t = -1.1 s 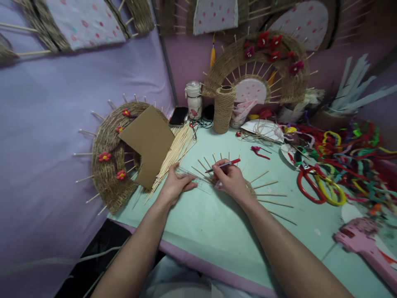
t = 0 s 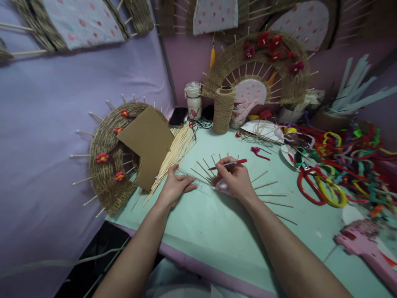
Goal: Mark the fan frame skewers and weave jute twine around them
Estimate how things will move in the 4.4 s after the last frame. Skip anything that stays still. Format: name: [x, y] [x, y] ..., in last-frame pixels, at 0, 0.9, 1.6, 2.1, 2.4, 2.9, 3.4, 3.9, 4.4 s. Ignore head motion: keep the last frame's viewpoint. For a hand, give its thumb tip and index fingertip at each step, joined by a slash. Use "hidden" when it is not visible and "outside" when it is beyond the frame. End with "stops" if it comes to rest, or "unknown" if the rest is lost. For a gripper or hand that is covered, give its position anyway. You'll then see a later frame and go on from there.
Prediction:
red pen: [228, 165] [221, 169] stops
right hand: [217, 164]/[218, 168] [214, 166]/[218, 174] [215, 164]/[218, 173] [214, 165]/[217, 174] stops

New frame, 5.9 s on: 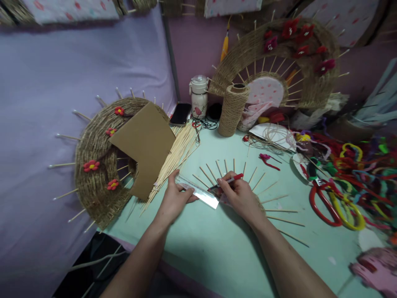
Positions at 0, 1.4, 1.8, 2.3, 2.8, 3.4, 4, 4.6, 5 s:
red pen: [226, 182] [226, 182] [229, 181] [231, 179] stops
clear plastic ruler: [198, 192] [198, 191] [197, 192] [197, 188] [197, 186] [200, 183] stops
left hand: [196, 188]/[180, 172] [196, 188]/[180, 172] [195, 188]/[179, 172] [197, 184]/[180, 169] [196, 181]/[179, 164] [199, 179]/[183, 159] stops
right hand: [218, 179]/[220, 188] [219, 178]/[221, 189] [222, 176]/[223, 186] [225, 174]/[225, 183] stops

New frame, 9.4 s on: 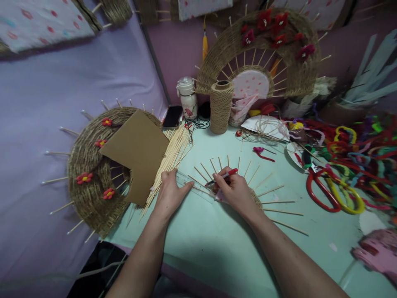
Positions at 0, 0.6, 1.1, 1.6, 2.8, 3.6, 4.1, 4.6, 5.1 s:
red pen: [221, 177] [221, 178] [221, 178] [221, 178] [224, 176] [243, 169] [243, 177] stops
clear plastic ruler: [196, 185] [196, 185] [196, 185] [196, 185] [195, 186] [195, 174] [195, 176] stops
left hand: [191, 181]/[177, 169] [191, 181]/[177, 168] [192, 180]/[177, 168] [192, 180]/[178, 169] [184, 175]/[177, 167] [188, 162]/[184, 155] [190, 167]/[184, 163] stops
right hand: [214, 174]/[216, 185] [214, 174]/[216, 186] [213, 175]/[216, 186] [214, 175]/[216, 185] [217, 173]/[218, 183] [238, 162]/[238, 173] [237, 169]/[238, 178] [235, 170]/[237, 180] [234, 171]/[236, 180]

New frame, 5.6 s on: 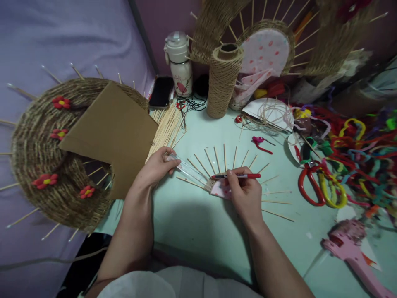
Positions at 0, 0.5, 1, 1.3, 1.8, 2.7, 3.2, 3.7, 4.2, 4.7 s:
red pen: [236, 176] [235, 177] [234, 177] [234, 176] [234, 177] [234, 176] [233, 176] [234, 177] [233, 177] [229, 181]
right hand: [228, 170]/[228, 178] [228, 171]/[228, 180] [227, 171]/[227, 179] [226, 171]/[226, 180] [227, 171]/[227, 180] [227, 171]/[227, 180] [227, 171]/[227, 179] [227, 170]/[227, 179] [226, 171]/[226, 179] [222, 176]/[221, 183]

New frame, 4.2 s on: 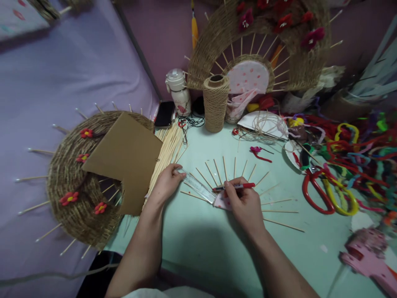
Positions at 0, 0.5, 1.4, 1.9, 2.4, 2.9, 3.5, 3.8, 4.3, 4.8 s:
red pen: [233, 187] [230, 191] [234, 183] [234, 182] [234, 183] [230, 183] [226, 183] stops
right hand: [226, 182]/[227, 190] [223, 187]/[223, 194] [228, 176]/[229, 184] [228, 176]/[228, 184] [228, 177]/[228, 185] [224, 178]/[225, 186] [219, 178]/[219, 185] stops

